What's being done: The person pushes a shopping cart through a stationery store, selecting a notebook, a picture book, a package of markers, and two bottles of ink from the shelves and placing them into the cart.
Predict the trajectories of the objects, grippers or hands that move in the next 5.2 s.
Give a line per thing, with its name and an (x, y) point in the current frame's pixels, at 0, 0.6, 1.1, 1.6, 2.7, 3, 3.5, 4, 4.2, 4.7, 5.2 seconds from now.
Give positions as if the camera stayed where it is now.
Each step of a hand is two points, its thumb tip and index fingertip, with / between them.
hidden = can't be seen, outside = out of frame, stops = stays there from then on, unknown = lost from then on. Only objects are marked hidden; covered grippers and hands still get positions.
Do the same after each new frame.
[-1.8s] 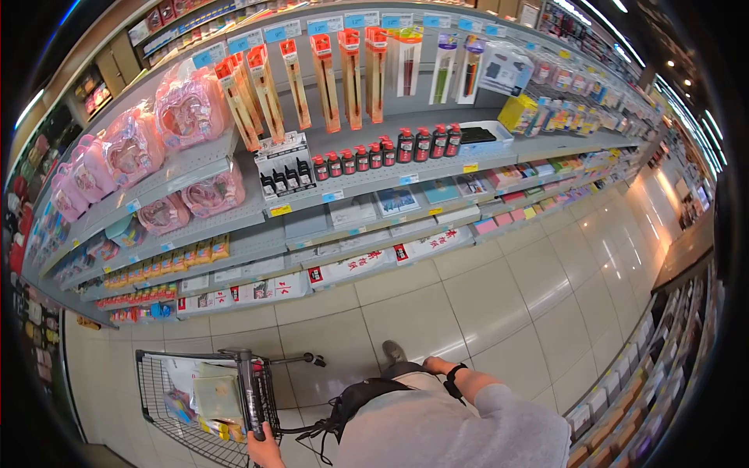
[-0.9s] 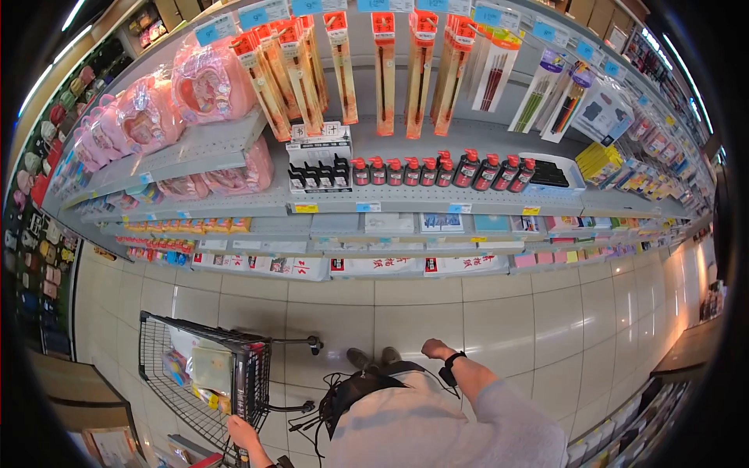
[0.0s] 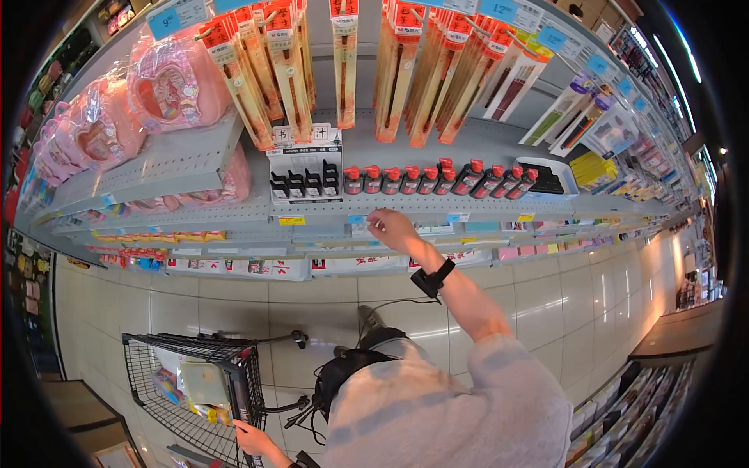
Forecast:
black wire shopping cart: (197, 388) (201, 381) (204, 374) (200, 379) (198, 382) (197, 379) (197, 377) (196, 377) (194, 379) (178, 397) (178, 409)
pair of red-capped black ink bottles: (363, 180) (363, 180) (363, 180) (363, 180) (358, 180) (355, 182) (355, 182) (358, 183) (341, 190) (170, 346) (199, 392)
left hand: (234, 420)/(244, 427) (230, 406)/(240, 416) (225, 399)/(235, 408) (225, 398)/(237, 407) (226, 397)/(239, 408) (225, 396)/(238, 407) (225, 396)/(238, 406) (225, 396)/(237, 406) (224, 395)/(237, 406) (234, 402)/(240, 409) (237, 433)/(241, 440)
right hand: (371, 228)/(371, 221) (384, 242)/(387, 221) (382, 249)/(384, 239) (361, 173)/(352, 157) (355, 180)/(357, 165) (354, 182)/(353, 169) (353, 181)/(350, 172) (354, 187)/(353, 168) (336, 187)/(335, 165) (169, 339)/(159, 316) (200, 392)/(193, 383)

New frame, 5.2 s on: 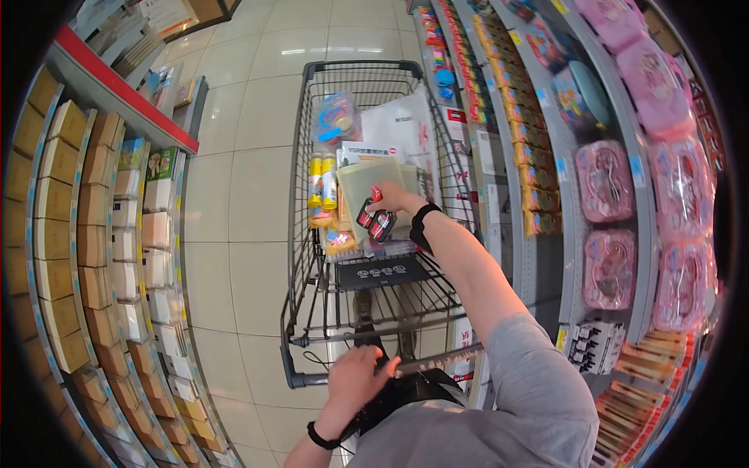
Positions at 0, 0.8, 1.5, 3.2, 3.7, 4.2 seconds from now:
black wire shopping cart: (372, 211) (388, 208) (363, 210) hidden (416, 98) (354, 210)
pair of red-capped black ink bottles: (376, 219) (342, 219) stops
left hand: (396, 361)/(378, 360) (408, 371)/(382, 360) (385, 373)/(376, 358) unknown
right hand: (368, 212)/(374, 195) (425, 240)/(424, 216) (483, 336)/(489, 336) unknown

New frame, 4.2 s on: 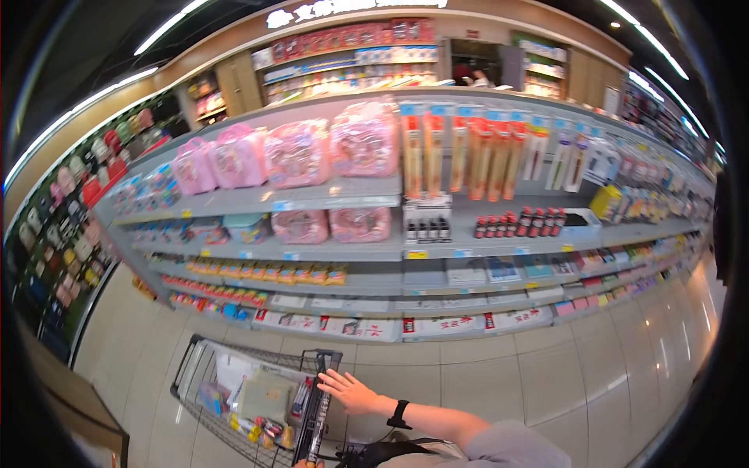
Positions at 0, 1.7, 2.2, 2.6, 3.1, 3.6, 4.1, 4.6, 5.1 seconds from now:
black wire shopping cart: (255, 400) hidden hidden hidden (628, 393) (659, 361) (677, 331) (687, 317) (694, 309)

